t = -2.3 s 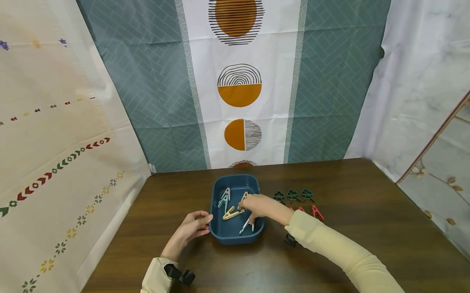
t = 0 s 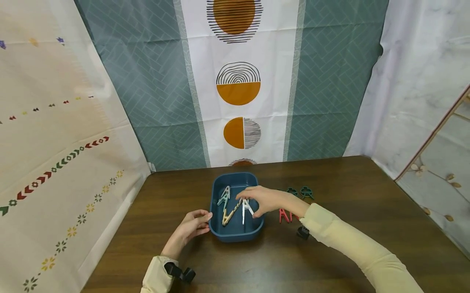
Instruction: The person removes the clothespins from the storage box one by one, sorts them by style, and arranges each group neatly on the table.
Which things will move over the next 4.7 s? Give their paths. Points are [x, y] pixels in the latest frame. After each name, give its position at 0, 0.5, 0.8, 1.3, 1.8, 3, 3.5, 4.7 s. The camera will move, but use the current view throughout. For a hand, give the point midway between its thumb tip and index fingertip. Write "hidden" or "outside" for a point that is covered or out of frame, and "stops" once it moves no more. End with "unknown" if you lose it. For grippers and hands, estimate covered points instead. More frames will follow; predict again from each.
white clothespin: [247, 208] [263, 207] [274, 212] [286, 230] [287, 238] stops
right hand: [242, 209] [260, 208] [271, 212] [284, 231] [282, 237] [253, 204] [243, 196] [236, 199]

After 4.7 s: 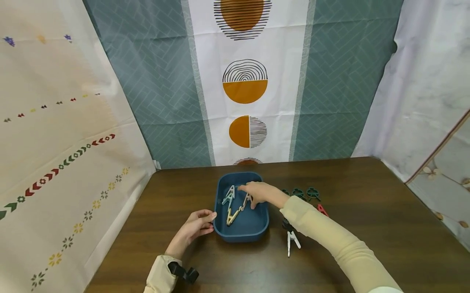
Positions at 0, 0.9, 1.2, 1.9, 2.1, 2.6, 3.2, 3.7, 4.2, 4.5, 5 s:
pale pink clothespin: [248, 200] [249, 205] [256, 206] [283, 208] [290, 211] [304, 224] [309, 241] [313, 245] [309, 251] stops
right hand: [241, 199] [246, 202] [252, 203] [278, 204] [284, 208] [297, 220] [304, 238] [299, 234] [277, 219] [260, 208] [245, 206]

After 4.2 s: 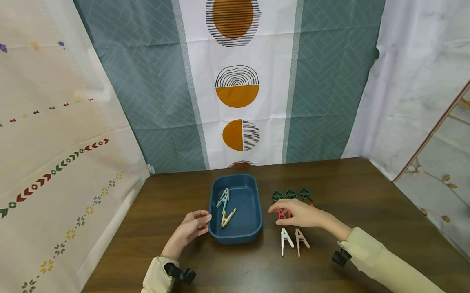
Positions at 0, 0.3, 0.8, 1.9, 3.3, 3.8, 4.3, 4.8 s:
yellow clothespin: [227, 219] [227, 219] [227, 219] [226, 222] [231, 212] [240, 208] [253, 205] [270, 210]
right hand: [270, 218] [253, 209] [239, 207] [227, 223] [223, 216] [233, 210] [248, 207] [264, 213]

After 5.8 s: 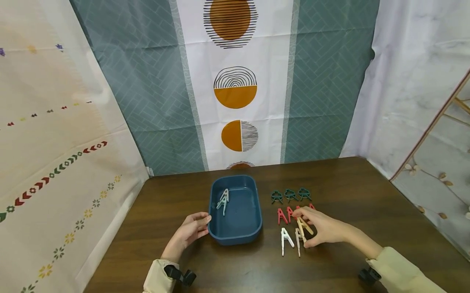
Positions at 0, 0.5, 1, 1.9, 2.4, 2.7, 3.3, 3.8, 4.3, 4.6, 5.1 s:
yellow clothespin: [304, 227] [315, 235] [313, 237] [308, 238] stops
right hand: [296, 230] [305, 238] [302, 232] [263, 212] [249, 205] [243, 201] [232, 199] [228, 195] [222, 197] [221, 197] [223, 191]

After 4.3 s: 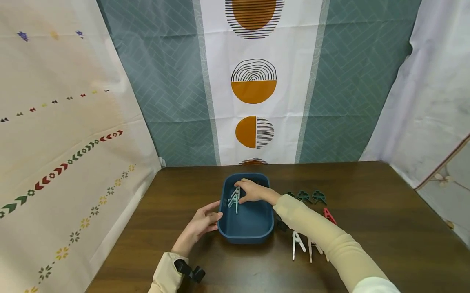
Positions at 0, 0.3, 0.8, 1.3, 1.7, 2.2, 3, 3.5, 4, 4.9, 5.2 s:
light gray clothespin: [236, 194] [235, 194] [239, 189] [243, 189] [243, 190] [245, 190] [248, 195] [254, 198] [264, 197] [292, 209] [298, 213]
right hand: [233, 194] [232, 194] [235, 188] [239, 188] [240, 189] [242, 190] [245, 194] [251, 197] [261, 197] [288, 206] [295, 210]

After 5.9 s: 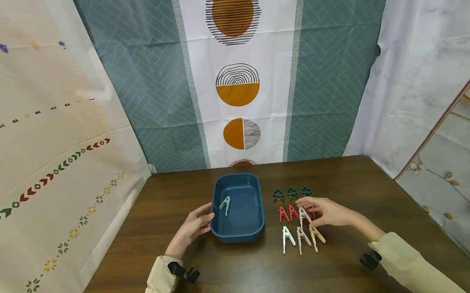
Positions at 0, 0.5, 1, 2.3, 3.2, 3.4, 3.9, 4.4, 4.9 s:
light gray clothespin: [304, 216] [319, 221] [327, 228] [329, 232] [329, 232] [329, 232] hidden hidden hidden
right hand: [301, 214] [315, 221] [325, 228] [314, 219] [278, 206] [272, 202] [259, 198] [247, 197] [235, 199]

